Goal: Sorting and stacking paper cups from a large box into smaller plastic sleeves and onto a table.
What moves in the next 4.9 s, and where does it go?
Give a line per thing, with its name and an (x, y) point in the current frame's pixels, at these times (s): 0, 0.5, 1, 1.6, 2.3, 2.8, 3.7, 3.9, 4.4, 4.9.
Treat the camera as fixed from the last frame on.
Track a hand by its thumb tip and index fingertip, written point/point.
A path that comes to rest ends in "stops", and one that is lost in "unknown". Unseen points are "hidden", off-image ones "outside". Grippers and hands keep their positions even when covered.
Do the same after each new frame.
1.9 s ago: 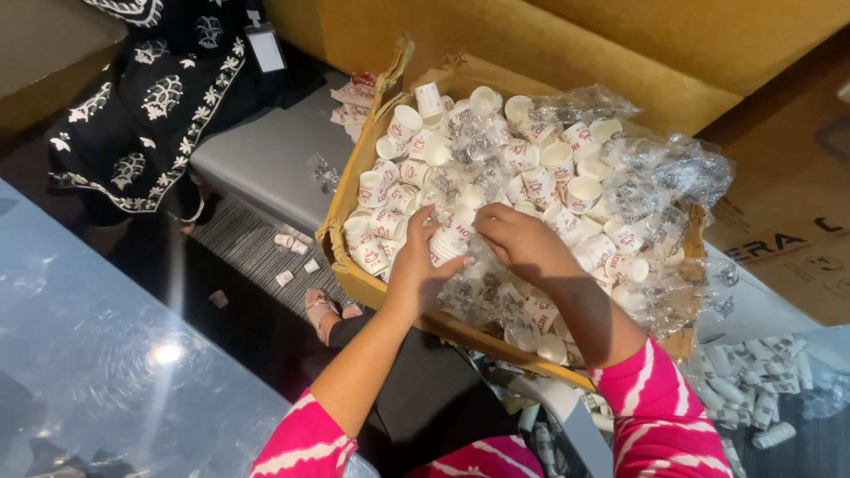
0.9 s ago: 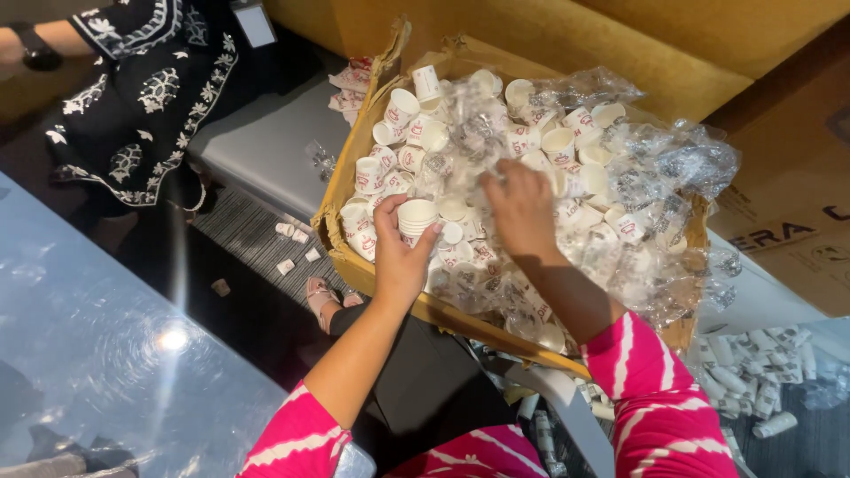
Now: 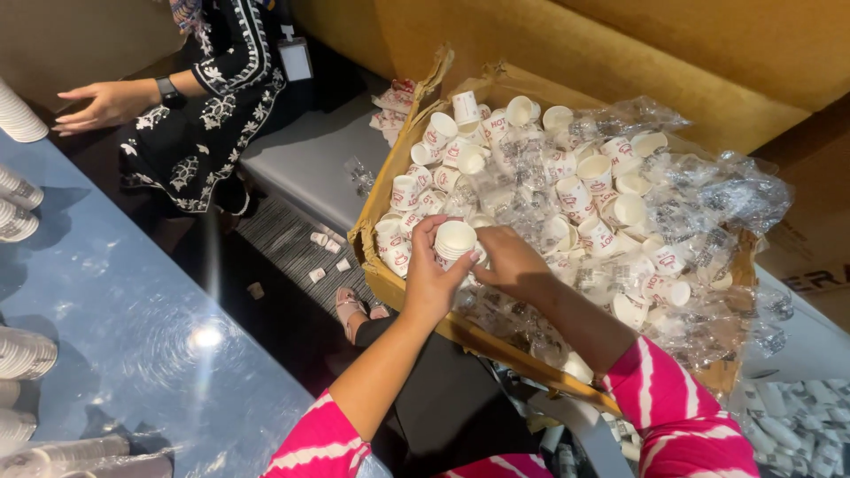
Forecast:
stack of white paper cups: (454, 242) (475, 262) (480, 266) (452, 243) (440, 240) (472, 260) (449, 240) (433, 234) (416, 229) (471, 261)
white paper cup with red print: (479, 255) (497, 250) hidden hidden hidden hidden hidden hidden hidden hidden
white paper cup with red print: hidden hidden hidden hidden (460, 271) (502, 253) hidden hidden hidden hidden
left hand: (476, 255)/(446, 218) (495, 283)/(479, 228) (494, 295)/(477, 228) (471, 251)/(454, 227) (457, 243)/(433, 218) (492, 278)/(480, 225) (473, 253)/(434, 214) (458, 244)/(418, 214) (436, 235)/(400, 208) (482, 281)/(460, 222)
right hand: (476, 267)/(473, 238) (491, 266)/(486, 225) (480, 274)/(475, 215) (493, 231)/(487, 207) (457, 291)/(453, 257) (518, 223)/(514, 220) (476, 308)/(458, 300) (496, 288)/(491, 289) (462, 291)/(451, 267) (500, 269)/(473, 249)

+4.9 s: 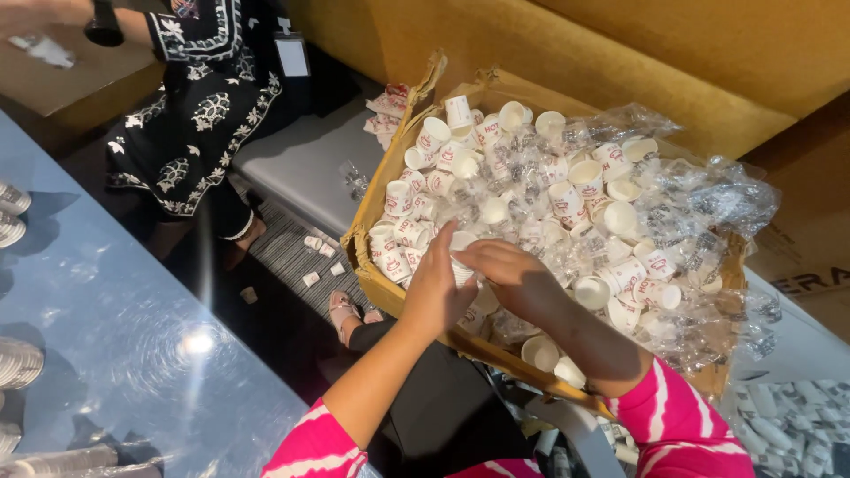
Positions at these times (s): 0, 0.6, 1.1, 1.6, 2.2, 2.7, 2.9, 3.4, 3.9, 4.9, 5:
stack of white paper cups: (461, 263) (433, 248) (435, 244) (454, 264) (435, 244) (442, 243) (446, 245) (450, 259) (443, 247) (417, 258) (397, 272)
left hand: (473, 283)/(449, 224) (453, 257)/(416, 221) (458, 254)/(422, 222) (472, 273)/(441, 219) (451, 258)/(424, 222) (458, 256)/(432, 221) (463, 259)/(434, 221) (473, 273)/(433, 221) (465, 259)/(435, 226) (439, 281)/(399, 230) (418, 295)/(380, 242)
right hand: (490, 270)/(463, 251) (469, 324)/(447, 312) (477, 257)/(483, 220) (467, 258)/(467, 221) (465, 301)/(471, 300) (453, 293)/(456, 291) (457, 284)/(459, 272) (491, 250)/(499, 240) (491, 251)/(485, 244) (473, 287)/(482, 261) (479, 284)/(481, 246)

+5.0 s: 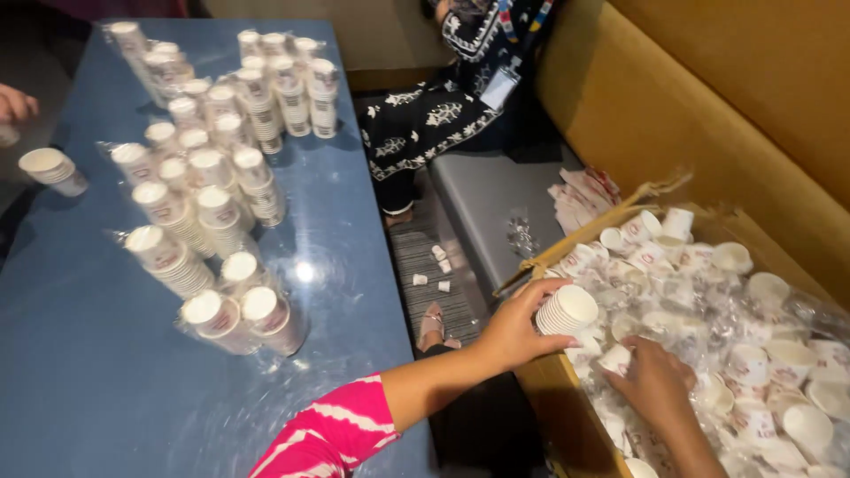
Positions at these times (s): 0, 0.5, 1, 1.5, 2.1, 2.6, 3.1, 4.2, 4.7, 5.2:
stack of white paper cups: (566, 312) (426, 374) (402, 379) (396, 356) (421, 400) (405, 370) (395, 354) (423, 383) (403, 362) (407, 367)
white paper cup with red print: (615, 360) (455, 348) hidden hidden hidden hidden hidden hidden hidden hidden
left hand: (575, 342)/(565, 279) (440, 407)/(434, 342) (411, 399)/(386, 364) (409, 382)/(378, 338) (428, 429)/(415, 370) (415, 399)/(401, 351) (408, 382)/(384, 330) (426, 410)/(413, 364) (422, 395)/(391, 343) (423, 399)/(400, 348)
right hand: (606, 370)/(626, 337) (460, 387)/(436, 363) (532, 316)/(527, 305) (543, 317)/(545, 305) (458, 411)/(460, 357) (469, 365)/(461, 338) (539, 327)/(541, 305) (498, 330)/(500, 290) unknown

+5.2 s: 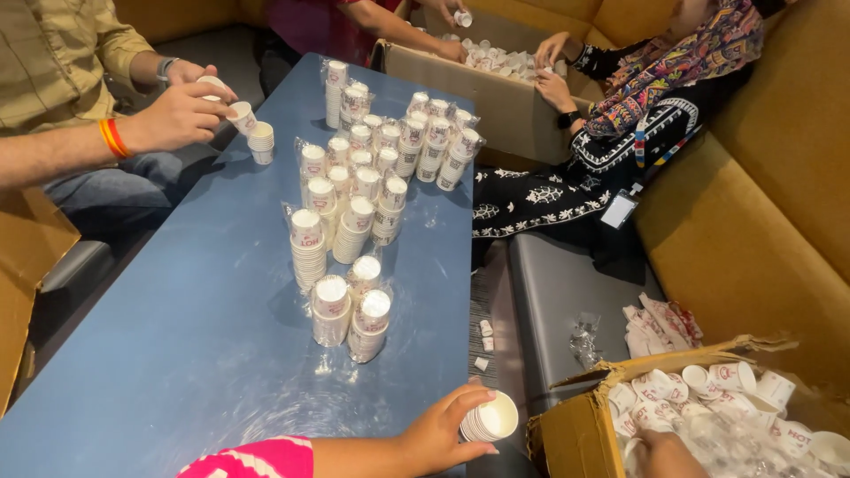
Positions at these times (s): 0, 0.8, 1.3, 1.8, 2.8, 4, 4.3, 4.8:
stack of white paper cups: (487, 417) (510, 415) (502, 394) (502, 404) (483, 380) (510, 466) (511, 466) (505, 445)
white paper cup with red print: hidden hidden hidden hidden (652, 381) (560, 457) (572, 457) (540, 433)
left hand: (490, 455)/(489, 396) (500, 436)/(517, 397) (502, 427)/(502, 367) (501, 440)/(508, 371) (493, 403)/(480, 338) outside/(524, 436) outside/(523, 444) outside/(507, 418)

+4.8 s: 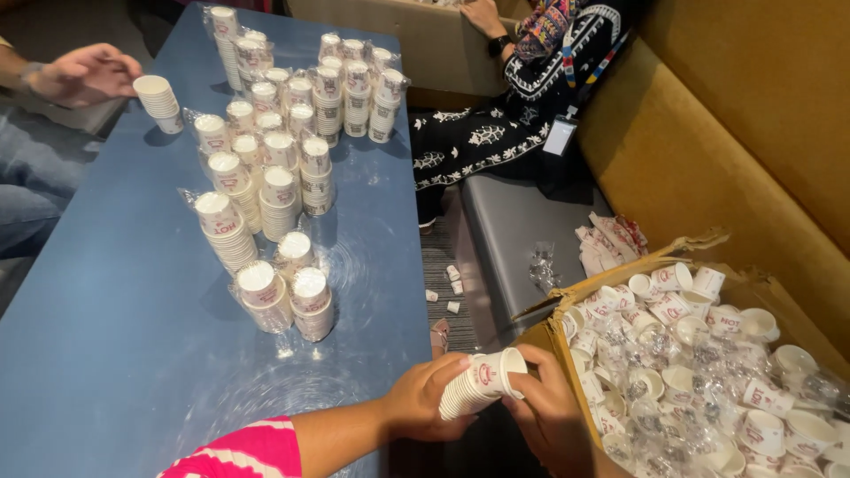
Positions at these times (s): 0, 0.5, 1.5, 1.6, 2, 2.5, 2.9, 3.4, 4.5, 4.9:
stack of white paper cups: (467, 390) (472, 378) (476, 374) (478, 374) (478, 385) (482, 380) (473, 358) (458, 337) (469, 342) (472, 345)
white paper cup with red print: hidden (596, 310) (611, 308) (579, 324) hidden hidden hidden hidden hidden hidden
white paper cup with red print: hidden hidden hidden hidden hidden hidden hidden (589, 314) (520, 320) hidden
left hand: (473, 419)/(466, 366) (470, 412)/(473, 362) (473, 406)/(479, 350) (474, 404)/(480, 348) (470, 413)/(483, 358) (471, 408)/(489, 360) (469, 389)/(464, 330) (466, 372)/(442, 306) (471, 368)/(461, 321) (471, 373)/(464, 325)
right hand: (511, 397)/(507, 374) (601, 327)/(595, 314) (592, 318)/(609, 294) (573, 336)/(593, 307) (489, 388)/(489, 334) (572, 315)/(597, 297) (571, 326)/(581, 290) (583, 316)/(576, 286) (541, 348)/(542, 339) (504, 365)/(499, 347)

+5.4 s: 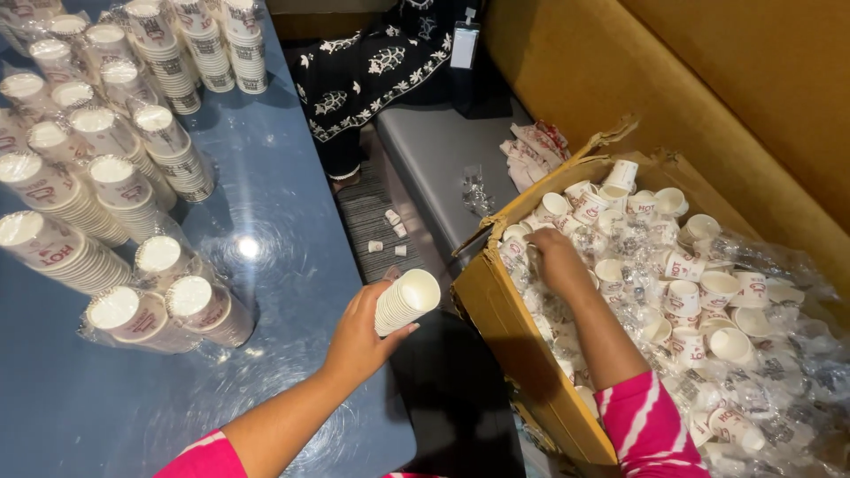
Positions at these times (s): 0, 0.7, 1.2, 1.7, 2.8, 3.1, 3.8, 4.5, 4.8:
stack of white paper cups: (406, 301) (398, 288) (404, 301) (397, 301) (675, 200) (566, 222) (443, 211) (435, 227) (437, 231)
clear plastic sleeve: hidden hidden hidden hidden (543, 245) (468, 238) (345, 273) (413, 323) (417, 326)
white paper cup with red print: (521, 239) (548, 215) hidden hidden hidden hidden hidden hidden hidden
left hand: (414, 326)/(393, 285) (408, 318)/(378, 275) (397, 319)/(390, 270) (407, 308)/(380, 254) (519, 241)/(528, 243) (428, 243)/(422, 223) (318, 285)/(307, 261) (403, 337)/(403, 325) (400, 341)/(403, 330)
right hand: (535, 245)/(527, 232) (533, 237)/(550, 202) (439, 314)/(435, 253) (405, 356)/(425, 248) (629, 224)/(765, 194) (542, 255)/(647, 183) (421, 252)/(497, 153) (420, 262)/(493, 179) (416, 278)/(502, 184)

